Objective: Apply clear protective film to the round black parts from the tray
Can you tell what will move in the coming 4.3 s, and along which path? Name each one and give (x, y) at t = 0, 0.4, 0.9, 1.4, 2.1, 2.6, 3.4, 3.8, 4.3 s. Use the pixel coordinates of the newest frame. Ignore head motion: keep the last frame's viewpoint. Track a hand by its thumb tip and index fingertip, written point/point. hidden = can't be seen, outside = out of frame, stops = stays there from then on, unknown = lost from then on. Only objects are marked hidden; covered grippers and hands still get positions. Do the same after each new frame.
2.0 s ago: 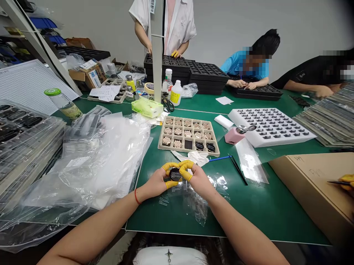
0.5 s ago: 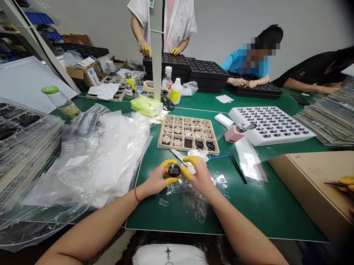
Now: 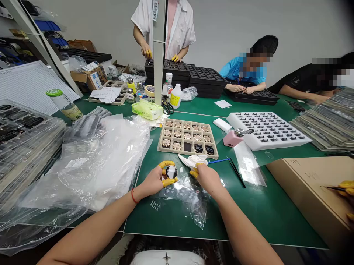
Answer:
round black part: (171, 172) (173, 174) (174, 177) (172, 172) (174, 175) (174, 177) (173, 183) stops
white and yellow squeegee card: (194, 170) (188, 162) (178, 169) (171, 179) (175, 182) (174, 185) (173, 195) stops
left hand: (177, 182)/(174, 165) (179, 183)/(176, 167) (180, 187)/(180, 170) (176, 182)/(174, 166) (175, 181)/(177, 169) (174, 183)/(176, 170) (174, 186)/(178, 176) (174, 186)/(176, 175) (174, 187)/(177, 178)
right hand: (194, 172)/(196, 173) (190, 165)/(188, 159) (182, 170)/(178, 168) (177, 181)/(169, 179) (182, 184)/(173, 179) (181, 183)/(175, 182) (184, 190)/(177, 191) stops

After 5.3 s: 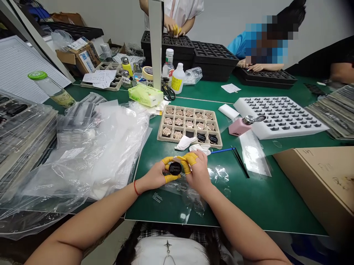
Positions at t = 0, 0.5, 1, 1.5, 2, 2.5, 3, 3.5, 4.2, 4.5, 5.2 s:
round black part: (175, 169) (174, 163) (190, 136) stops
round black part: (190, 124) (190, 124) (191, 123) (184, 138) (174, 166) (175, 169) (169, 172) (173, 168) (168, 162) stops
white and yellow squeegee card: (180, 161) (188, 155) stops
small white wiping cloth: (185, 143) (185, 143) (185, 143) (185, 143) (185, 143) (185, 143) (185, 143) (185, 144) (172, 159) (170, 158) (175, 160)
left hand: (180, 178)/(180, 161) (179, 175)/(177, 154) (169, 162)/(168, 147) (171, 159)/(174, 159) (183, 176)/(181, 159) (182, 178)/(179, 164) (176, 181)/(178, 165) (179, 179)/(178, 161) (175, 171)/(173, 156) (177, 173)/(176, 160) (176, 173)/(175, 159)
right hand: (185, 162)/(181, 162) (176, 160)/(174, 149) (190, 123)/(190, 124) (183, 140)/(182, 138) (176, 166)/(176, 162) (169, 175)/(173, 170) (180, 171)/(183, 170) (190, 144)/(188, 141) (174, 163)/(168, 162) (173, 162)/(168, 161) (176, 159)/(172, 157)

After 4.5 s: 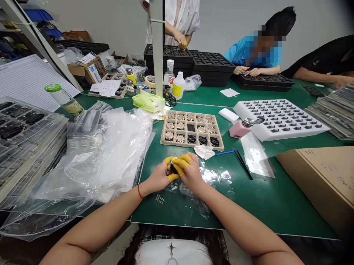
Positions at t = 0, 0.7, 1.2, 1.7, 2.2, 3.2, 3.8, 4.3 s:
round black part: (174, 168) (174, 166) (159, 149) (164, 154) (175, 165) (176, 169) (176, 169) (172, 166)
small white wiping cloth: (174, 160) (179, 160) (182, 159) stops
clear printed protective film: hidden hidden hidden hidden (184, 160) (177, 168) (177, 168) (172, 165)
left hand: (181, 175)/(180, 162) (180, 174)/(179, 161) (167, 155)/(160, 143) (169, 161)/(164, 148) (180, 173)/(178, 157) (182, 176)/(181, 159) (182, 177)/(182, 160) (177, 173)/(178, 158)
right hand: (176, 164)/(172, 163) (180, 161)/(176, 159) (187, 165)/(185, 150) (192, 156)/(190, 151) (189, 158)/(191, 161) (181, 162)/(181, 166) (180, 163)/(180, 166) (193, 162)/(193, 159)

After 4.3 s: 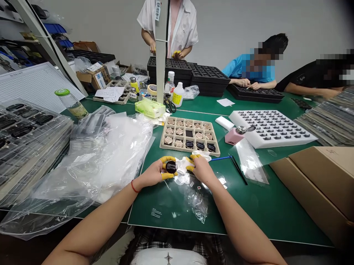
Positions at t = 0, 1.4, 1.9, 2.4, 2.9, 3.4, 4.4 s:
round black part: (171, 167) (169, 164) (171, 167) (172, 166) (173, 168) (175, 172) (191, 129)
white and yellow squeegee card: (189, 163) (172, 172) (181, 165) (173, 175) (173, 176) (179, 166) (190, 162)
clear printed protective film: (171, 167) (169, 164) (171, 167) (172, 166) (173, 168) (175, 172) (191, 129)
right hand: (191, 166)/(191, 164) (177, 175)/(168, 174) (184, 163)/(181, 162) (178, 176)/(172, 173) (181, 177)/(174, 175) (185, 169)/(179, 166) (192, 130)/(190, 127)

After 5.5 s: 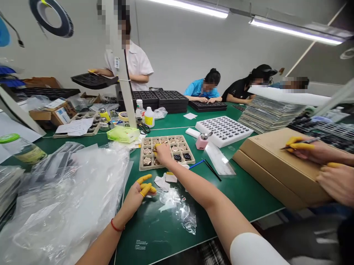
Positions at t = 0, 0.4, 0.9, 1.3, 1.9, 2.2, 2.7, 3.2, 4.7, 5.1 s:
round black part: (156, 149) (154, 188) (158, 197) (154, 195) (157, 191) (155, 190) (159, 191) (153, 185) (156, 191) (156, 192)
small white wiping cloth: (162, 183) (162, 183) (162, 183) (162, 183) (164, 176) (154, 191) (160, 184) (165, 177) (154, 178) (154, 178)
left hand: (153, 183)/(150, 176) (161, 194)/(157, 177) (165, 201)/(161, 184) (158, 203)/(159, 186) (163, 199)/(159, 186) (161, 198)/(158, 185) (164, 197)/(158, 186) (158, 191)/(152, 179) (164, 199)/(161, 183) (163, 199)/(161, 184)
right hand: (155, 152)/(156, 152) (157, 195)/(153, 193) (161, 197)/(158, 199) (183, 184)/(180, 181) (161, 179)/(160, 179) (154, 192)/(152, 193) (157, 183)/(156, 181) (168, 175)/(164, 172) (161, 185)/(160, 187) (162, 186)/(161, 188)

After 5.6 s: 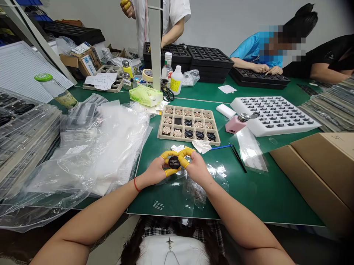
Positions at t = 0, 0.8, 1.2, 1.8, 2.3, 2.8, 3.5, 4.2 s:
round black part: (174, 163) (174, 163) (174, 162) (172, 160) (173, 162) (169, 159) (171, 149) hidden
white and yellow squeegee card: hidden hidden hidden hidden (178, 152) (169, 165) hidden hidden
clear printed protective film: (175, 163) (175, 163) (175, 162) (172, 159) (173, 162) (169, 158) (172, 149) hidden
left hand: (179, 170)/(178, 156) (179, 171)/(179, 156) (179, 170)/(178, 155) (178, 167)/(175, 152) (179, 171)/(179, 156) (175, 167)/(174, 153) (174, 162)/(170, 146) (171, 156)/(171, 150)
right hand: (181, 159)/(179, 160) (181, 158)/(180, 160) (183, 155)/(181, 156) (192, 147)/(189, 147) (181, 155)/(179, 154) (178, 166)/(169, 167) (172, 144)/(172, 136) (166, 119)/(167, 119)

